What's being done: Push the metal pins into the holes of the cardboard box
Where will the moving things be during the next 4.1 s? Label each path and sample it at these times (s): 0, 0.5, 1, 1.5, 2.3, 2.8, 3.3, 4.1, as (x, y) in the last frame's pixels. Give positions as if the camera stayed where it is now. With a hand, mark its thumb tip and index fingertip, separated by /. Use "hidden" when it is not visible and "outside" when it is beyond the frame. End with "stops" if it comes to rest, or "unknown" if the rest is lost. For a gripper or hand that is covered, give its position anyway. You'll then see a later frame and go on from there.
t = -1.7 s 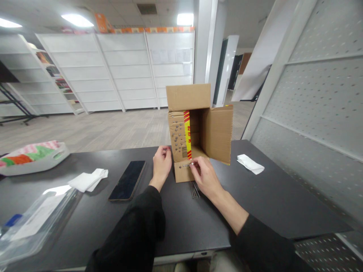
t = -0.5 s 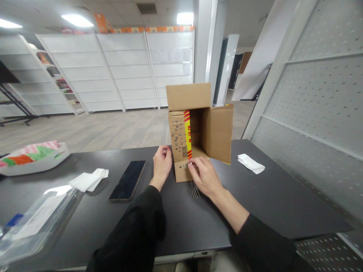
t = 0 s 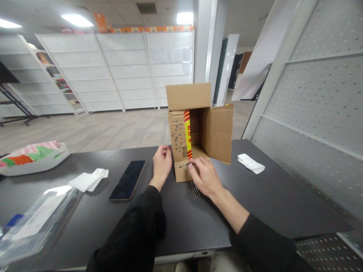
right hand: (190, 165)/(188, 165) (193, 164)/(190, 164) (193, 164)/(189, 165) (193, 165)/(189, 165) (195, 165)/(192, 165) (195, 166)/(193, 167) (193, 180)/(187, 178) (191, 185)/(188, 188)

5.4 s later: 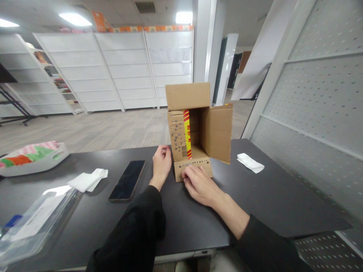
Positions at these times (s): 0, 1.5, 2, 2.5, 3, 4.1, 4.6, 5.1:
thin metal pin: (184, 177) (193, 163) (192, 163) (193, 161) (193, 161) (191, 162) stops
right hand: (189, 179)/(184, 181) (194, 166)/(191, 166) (193, 165)/(190, 166) (194, 164)/(191, 165) (194, 164)/(191, 164) (192, 164)/(189, 163) (194, 163)/(192, 164) (194, 163)/(193, 165)

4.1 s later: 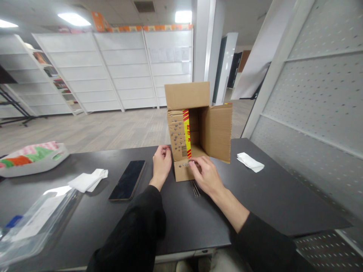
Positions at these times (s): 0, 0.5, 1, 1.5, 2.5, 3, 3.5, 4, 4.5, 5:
right hand: (192, 163)/(189, 163) (194, 163)/(192, 164) (194, 163)/(193, 165) (194, 163)/(192, 165) (195, 165)/(193, 166) (193, 179)/(188, 180) (193, 185)/(188, 186) (192, 185)/(188, 187) stops

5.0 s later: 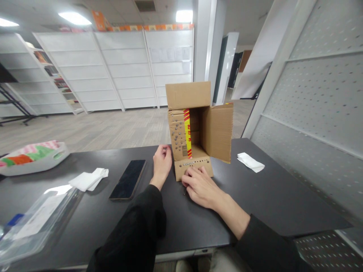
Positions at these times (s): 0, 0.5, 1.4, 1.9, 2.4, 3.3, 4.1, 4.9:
thin metal pin: hidden (185, 191) (185, 175) (191, 165) (195, 162) (195, 163) (195, 162) (192, 161)
right hand: (190, 184)/(187, 188) (189, 184)/(186, 189) (189, 174)/(184, 176) (192, 167)/(189, 167) (196, 164)/(193, 166) (196, 165)/(192, 165) (196, 163)/(192, 164) (194, 162)/(193, 163)

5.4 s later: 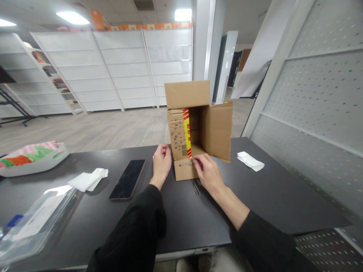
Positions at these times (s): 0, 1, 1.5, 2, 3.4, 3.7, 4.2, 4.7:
thin metal pin: (196, 188) (196, 188) (196, 188) hidden (185, 188) (184, 179) (197, 160) (202, 156)
right hand: (196, 160)/(192, 161) (197, 163)/(194, 164) (201, 165)/(197, 162) (196, 182)/(189, 178) (191, 184)/(187, 187) (191, 178)/(188, 180) (198, 165)/(195, 159) (203, 159)/(202, 156)

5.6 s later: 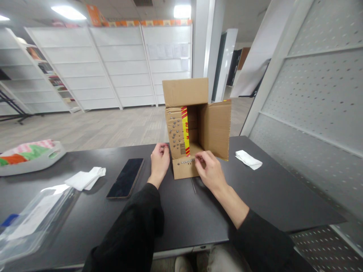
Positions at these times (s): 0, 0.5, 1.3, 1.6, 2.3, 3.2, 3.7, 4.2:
thin metal pin: (193, 187) (193, 187) (193, 187) (193, 187) hidden (184, 177) (196, 159) (200, 156)
right hand: (198, 160)/(195, 160) (197, 160)/(194, 160) (199, 163)/(196, 163) (199, 163)/(196, 163) (194, 183)/(188, 188) (190, 176)/(187, 178) (197, 162)/(197, 162) (201, 159)/(200, 159)

